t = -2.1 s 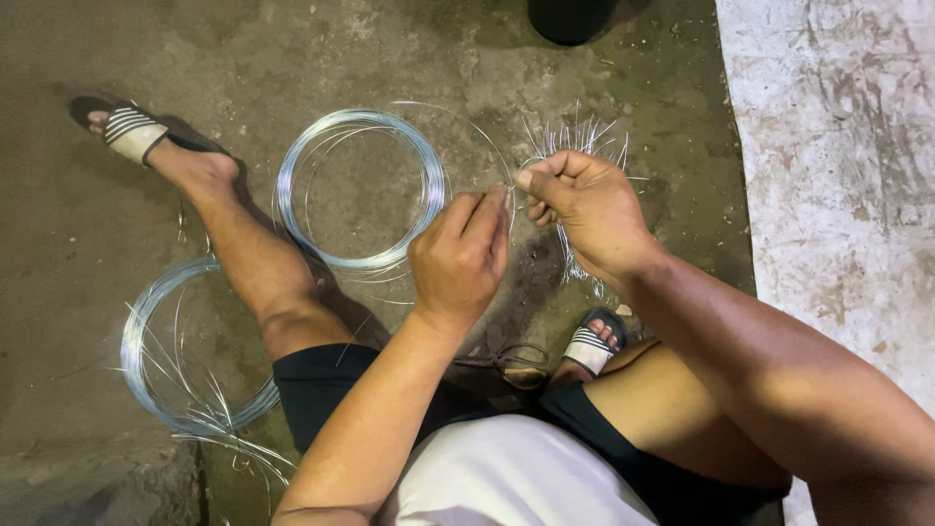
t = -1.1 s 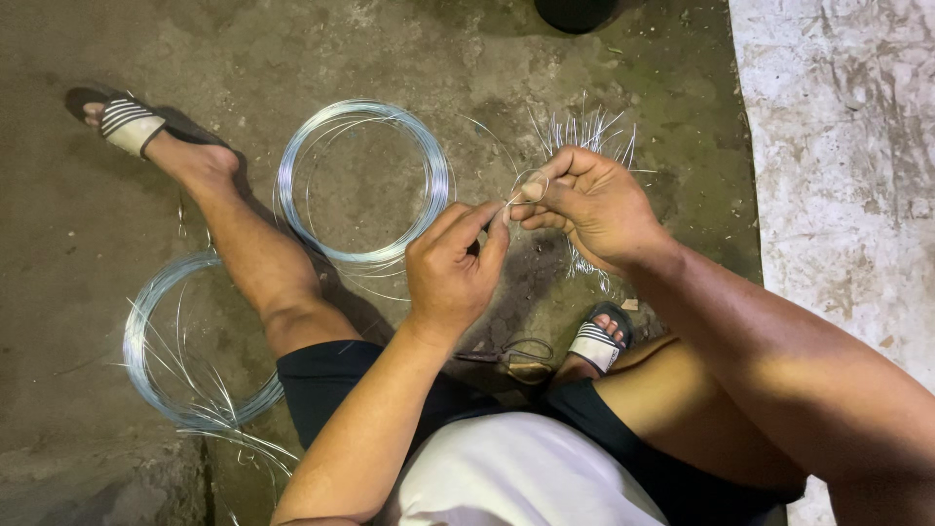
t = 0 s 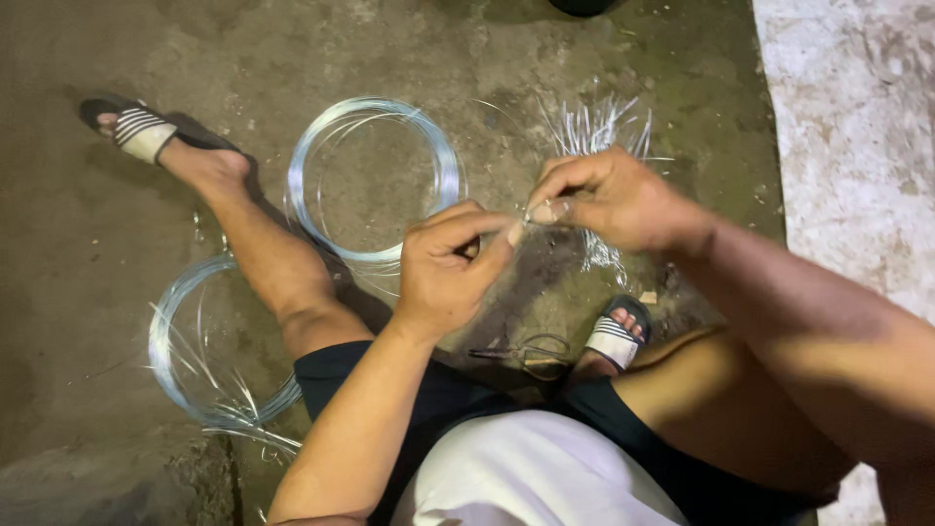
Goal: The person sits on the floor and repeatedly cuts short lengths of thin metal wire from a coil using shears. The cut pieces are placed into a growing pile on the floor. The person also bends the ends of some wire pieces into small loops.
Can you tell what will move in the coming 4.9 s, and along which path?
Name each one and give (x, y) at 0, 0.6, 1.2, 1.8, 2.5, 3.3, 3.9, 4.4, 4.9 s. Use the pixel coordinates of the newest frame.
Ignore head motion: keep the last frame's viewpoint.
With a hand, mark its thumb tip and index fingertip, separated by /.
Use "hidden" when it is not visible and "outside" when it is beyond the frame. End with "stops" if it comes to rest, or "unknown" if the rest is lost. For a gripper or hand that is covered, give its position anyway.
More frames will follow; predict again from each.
twisted silver wire piece: (524, 219) (535, 240) (513, 215) (508, 217) (505, 232) (520, 247) (515, 245) (521, 257) (510, 254)
left hand: (511, 235)/(516, 219) (519, 256)/(524, 239) (509, 229)/(504, 216) (500, 227)/(500, 214) (511, 247)/(508, 234) (510, 258)/(512, 246) (501, 258)/(503, 247) (511, 264)/(511, 250) (503, 262)/(507, 254)
right hand: (531, 216)/(521, 217) (546, 229)/(538, 228) (529, 228)/(532, 216) (523, 229)/(514, 233) (525, 223)/(536, 219) (533, 243)/(536, 235) (532, 253)/(533, 237) (528, 268)/(523, 271) (522, 261)/(534, 246)

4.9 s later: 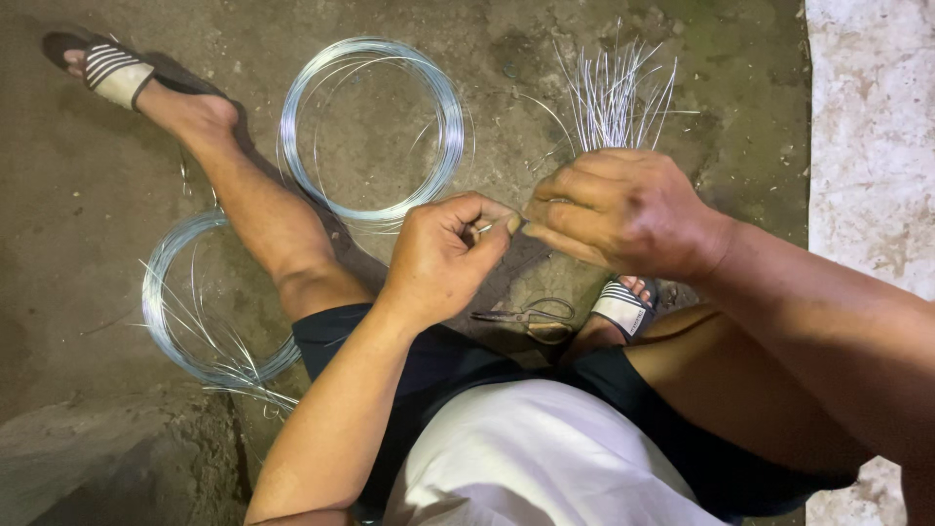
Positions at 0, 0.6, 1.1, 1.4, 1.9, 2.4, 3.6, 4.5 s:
twisted silver wire piece: (520, 224) (553, 252) (532, 223) (534, 220) (532, 232) (478, 185) (384, 267) (367, 274)
metal shears: (530, 319) (530, 319) (530, 319) (530, 319) (530, 319) (530, 319) (530, 319) (494, 198)
left hand: (512, 232)/(516, 223) (534, 274)/(547, 252) (516, 240)/(520, 222) (514, 248)/(520, 229) (513, 262)/(514, 254) (470, 179)/(480, 158) (370, 207)/(385, 201) (370, 229)/(373, 190)
right hand: (534, 232)/(548, 216) (559, 249)/(568, 268) (549, 233)/(551, 212) (558, 234)/(558, 217) (552, 245)/(554, 241) (514, 214)/(514, 196) (577, 311)/(562, 273) (509, 217)/(507, 221)

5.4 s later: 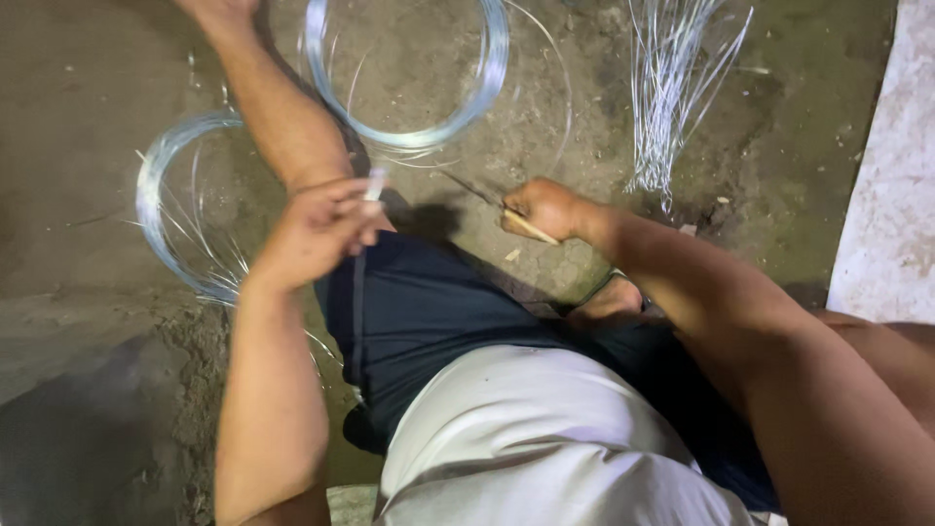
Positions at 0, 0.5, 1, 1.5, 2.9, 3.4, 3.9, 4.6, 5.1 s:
twisted silver wire piece: (362, 256) (252, 370) hidden hidden hidden hidden hidden hidden hidden
metal shears: (501, 206) (551, 282) stops
thin curved wire strand: hidden hidden hidden hidden (475, 183) (454, 183) (472, 199) (598, 105) (597, 91)
left hand: (373, 209)/(382, 185) (232, 308)/(218, 313) (270, 160)/(251, 150) (354, 107)/(343, 101) (457, 195)/(460, 196) (446, 199)/(448, 197) (457, 199)/(460, 196) (585, 135)/(588, 109) (592, 111)/(591, 99)
right hand: (501, 225)/(513, 221) (571, 282)/(569, 274) (596, 151)/(613, 100) (606, 129)/(607, 118) (590, 132)/(589, 122) (620, 42)/(633, 42) (770, 66)/(779, 67) (631, 96)/(621, 84) (608, 113)/(600, 96)

